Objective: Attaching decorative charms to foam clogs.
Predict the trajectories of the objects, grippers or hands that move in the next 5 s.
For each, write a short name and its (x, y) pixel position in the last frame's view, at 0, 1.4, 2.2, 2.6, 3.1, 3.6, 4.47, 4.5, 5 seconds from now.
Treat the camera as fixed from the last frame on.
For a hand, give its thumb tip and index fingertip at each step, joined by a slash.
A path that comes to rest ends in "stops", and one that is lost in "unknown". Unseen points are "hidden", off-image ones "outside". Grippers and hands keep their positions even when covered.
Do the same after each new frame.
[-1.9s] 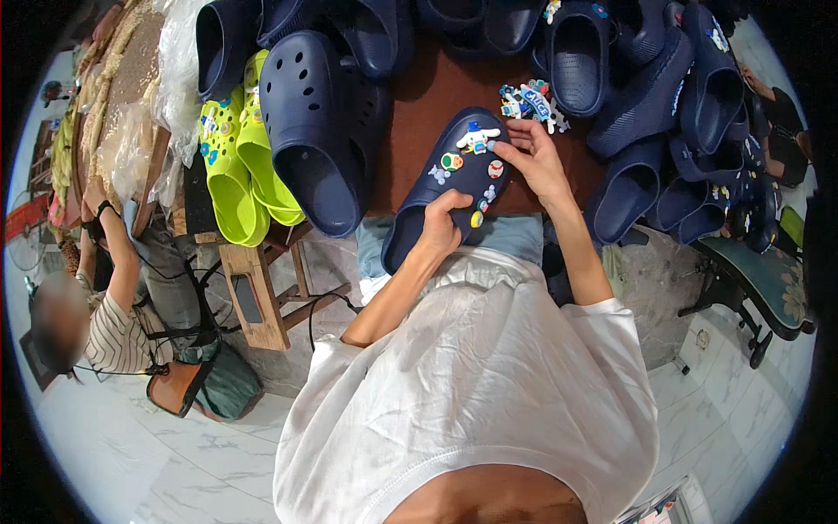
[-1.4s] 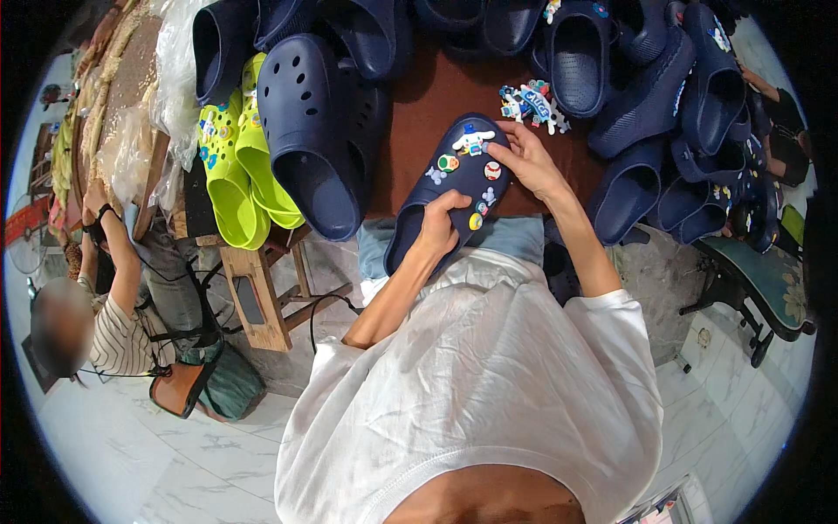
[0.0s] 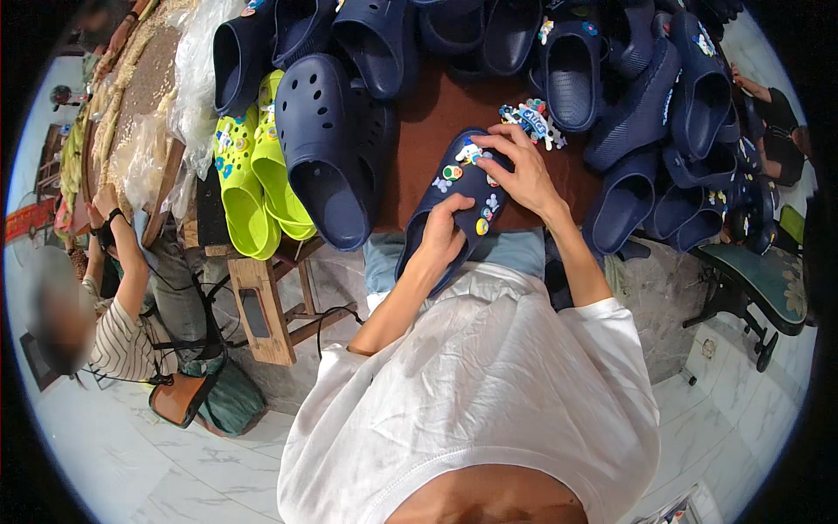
navy clog with baseball and cartoon charms: (454, 199) (478, 135) outside outside outside stops
navy foam clog: (323, 149) (323, 149) (323, 149) (323, 149) (323, 149) (320, 141) (439, 172) stops
left hand: (471, 199)/(477, 183) (454, 129)/(475, 115) (460, 194)/(464, 170) (428, 210)/(431, 188) (359, 193)/(334, 168) (347, 145)/(339, 139) (469, 192)/(458, 191) stops
right hand: (483, 164)/(480, 142) (465, 232)/(485, 205) (577, 49)/(566, 51) outside (575, 49)/(564, 46) (527, 152)/(543, 133) (529, 129)/(562, 109) (527, 131)/(558, 111) (520, 133)/(544, 107)

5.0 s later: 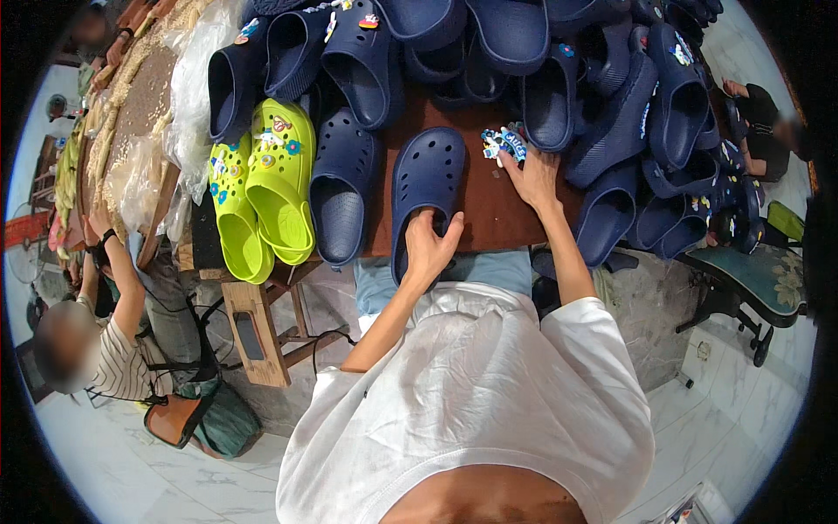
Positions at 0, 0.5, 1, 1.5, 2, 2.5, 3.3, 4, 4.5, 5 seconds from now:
blue Alice lettering charm: hidden hidden (502, 169) (508, 180) (503, 177) (454, 195) (459, 195) (459, 194) (450, 192) (448, 192)
left hand: (458, 215)/(440, 214) (456, 214)/(440, 208) (430, 197)/(442, 196) (419, 190)/(431, 175) (434, 208)/(438, 199) (436, 210)/(440, 207) (444, 211)/(445, 213) (449, 217)/(449, 213) (434, 211)/(442, 207) (428, 210)/(441, 205)
right hand: (502, 157)/(525, 130) (493, 159)/(523, 125) (496, 177)/(507, 147) (521, 182)/(525, 169) (512, 183)/(517, 172) (465, 192)/(459, 184) (462, 192)/(464, 191) (461, 192)/(470, 199) (466, 197)/(466, 195) (456, 205)/(451, 185)

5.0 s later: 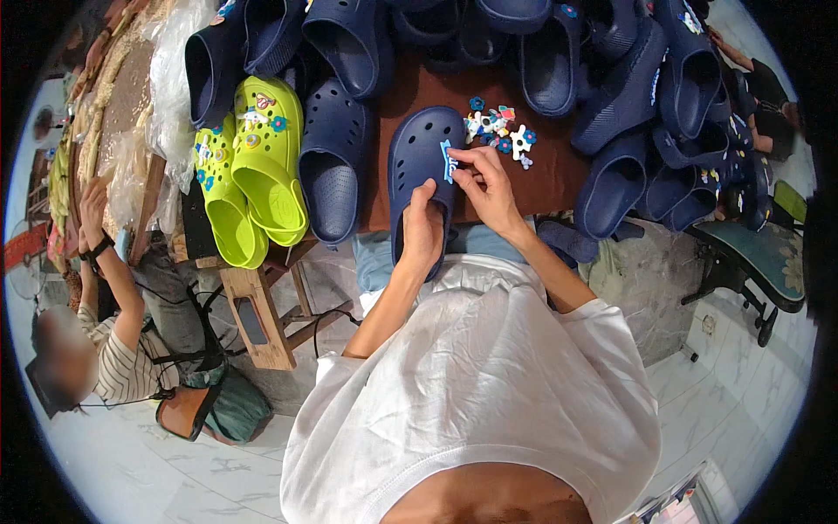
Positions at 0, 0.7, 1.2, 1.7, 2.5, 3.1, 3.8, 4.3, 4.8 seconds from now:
navy foam clog: (423, 181) (423, 181) (423, 180) (422, 181) (423, 187) (428, 190) stops
blue Alice lettering charm: (448, 161) (448, 162) (449, 163) (454, 165) (473, 188) (481, 196) (479, 205) (480, 208) (481, 212)
white long-eared puppy charm: (521, 141) (521, 141) (517, 143) (509, 132) (437, 161) (438, 169) (447, 175) (452, 187) (442, 185)
left hand: (427, 181)/(441, 175) (411, 181)/(424, 170) (416, 183)/(427, 171) (423, 180)/(435, 172) (450, 188)/(452, 173) (442, 190)/(457, 178) (425, 187)/(445, 176) (417, 186)/(440, 174) (438, 188)/(454, 179)
right hand: (457, 174)/(450, 154) (537, 149)/(534, 137) (524, 152)/(520, 130) (519, 136)/(514, 126) (450, 161)/(454, 152) (449, 169)/(456, 157) (464, 187)/(466, 179) (476, 197)/(474, 189) (459, 182)/(464, 176)

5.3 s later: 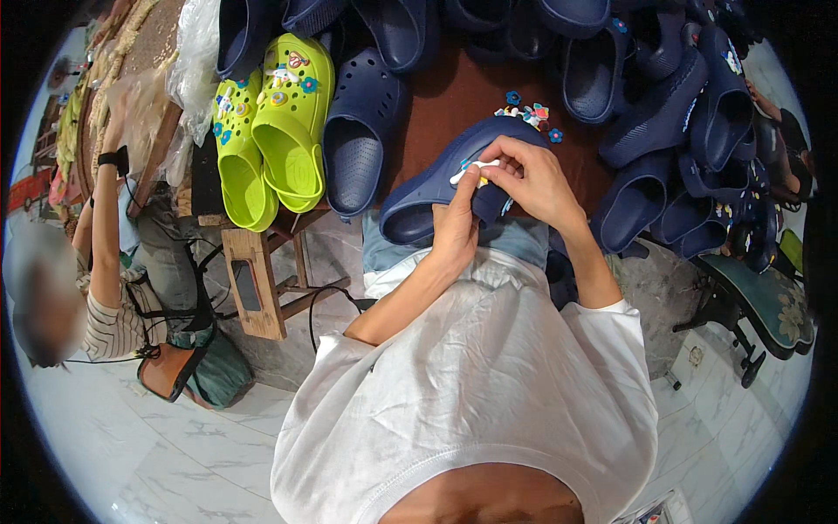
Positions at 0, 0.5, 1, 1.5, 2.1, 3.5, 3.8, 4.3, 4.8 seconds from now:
navy foam clog: (456, 183) (456, 181) (458, 174) (457, 176) (447, 167) stops
blue Alice lettering charm: (505, 206) (504, 203) (504, 185) (494, 176) (483, 165) (483, 168) stops
white long-eared puppy charm: (473, 172) (468, 168) (465, 154) (458, 160) (433, 149) (431, 152) stops
small lavender charm: (549, 172) (549, 172) (549, 172) (549, 172) (549, 172) (516, 147) (506, 141) stops
left hand: (470, 168)/(473, 162) (470, 163)/(469, 154) (447, 153)/(467, 150) (437, 163)/(462, 155) (428, 157)/(444, 146) (459, 178)/(463, 160) (460, 178)/(465, 163) (459, 181)/(465, 173) (462, 189)/(466, 176)
right hand: (488, 171)/(492, 163) (493, 169)/(492, 159) (492, 178)/(501, 160) (469, 170)/(476, 154) (483, 206)/(497, 168) (518, 156)/(521, 139) (508, 151)/(509, 132) (506, 146)/(504, 134) (508, 150)/(510, 128)

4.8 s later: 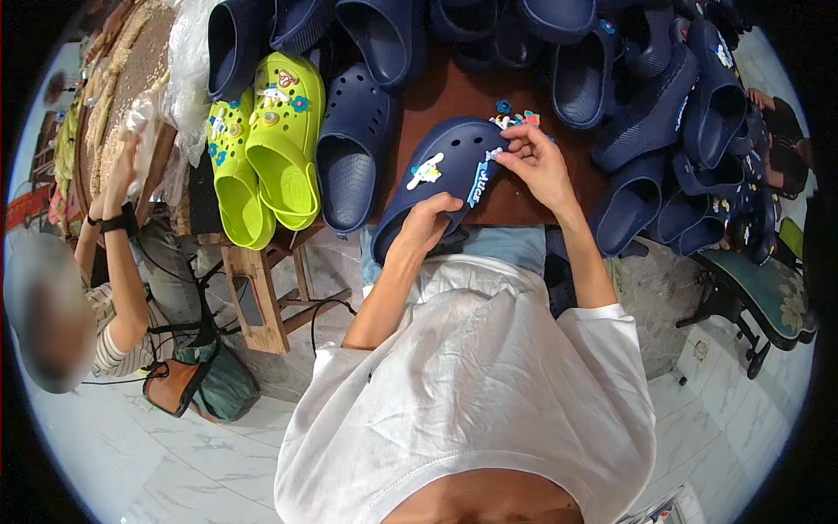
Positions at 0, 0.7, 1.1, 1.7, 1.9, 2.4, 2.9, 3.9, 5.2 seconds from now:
navy foam clog: (437, 183) (436, 187) (429, 192) (432, 193) (429, 193) (431, 197) (432, 199) (435, 205) (430, 210)
blue Alice lettering charm: (478, 183) (476, 190) (465, 193) (463, 192) (462, 193) (464, 196) (472, 201) (486, 206) (482, 214)
white long-eared puppy charm: (426, 170) (424, 177) (411, 181) (411, 184) (410, 184) (411, 189) (419, 190) (438, 196) (433, 201)
small lavender charm: (494, 155) (492, 162) (478, 161) (478, 161) (476, 161) (478, 165) (486, 171) (498, 178) (495, 185)
blue flower charm: (547, 141) (547, 141) (547, 141) (546, 142) (534, 146) (532, 148) (509, 149) (488, 164) (485, 170)
left hand: (455, 201)/(458, 188) (454, 208)/(456, 201) (441, 209)/(445, 192) (436, 210)/(437, 183) (435, 211)/(438, 186) (439, 213)/(439, 201) (449, 223)/(450, 210) (471, 232)/(468, 230) (467, 240)/(464, 246)
right hand: (499, 160)/(500, 138) (495, 162)/(496, 130) (481, 163)/(489, 136) (551, 149)/(554, 138) (540, 149)/(543, 140) (543, 144)/(546, 138) (515, 153)/(516, 145) (493, 166)/(495, 132) (490, 174)/(492, 147)

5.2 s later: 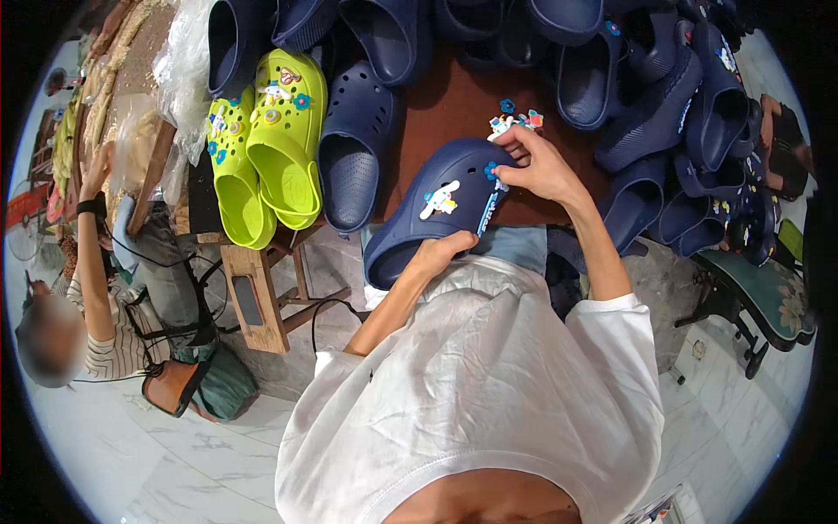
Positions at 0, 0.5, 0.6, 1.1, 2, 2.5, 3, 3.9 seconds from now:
blue Alice lettering charm: (487, 214) (475, 222) (473, 225) (465, 218) (479, 213) (486, 212) stops
white long-eared puppy charm: (439, 200) (424, 207) (422, 210) (413, 204) (429, 196) (437, 191) stops
small lavender charm: (501, 185) (492, 187) (491, 187) (483, 189) (498, 183) hidden hidden (508, 185)
blue flower charm: (492, 170) (480, 179) (477, 182) (467, 175) (485, 168) hidden hidden (498, 174)
small dark red charm: hidden hidden hidden hidden (525, 145) (473, 162) stops
left hand: (472, 240)/(469, 246) (452, 241)/(451, 243) (452, 243)/(451, 243) (436, 237)/(443, 218) (453, 231)/(460, 217) (467, 226)/(467, 214) (474, 233)/(473, 217) (471, 233)/(469, 217)
right hand: (496, 174)/(498, 147) (484, 181)/(490, 153) (482, 183)/(491, 156) (512, 165)/(510, 151) (527, 149)/(534, 143) (482, 171)/(484, 164) (487, 168)/(487, 160) (478, 167)/(476, 137)

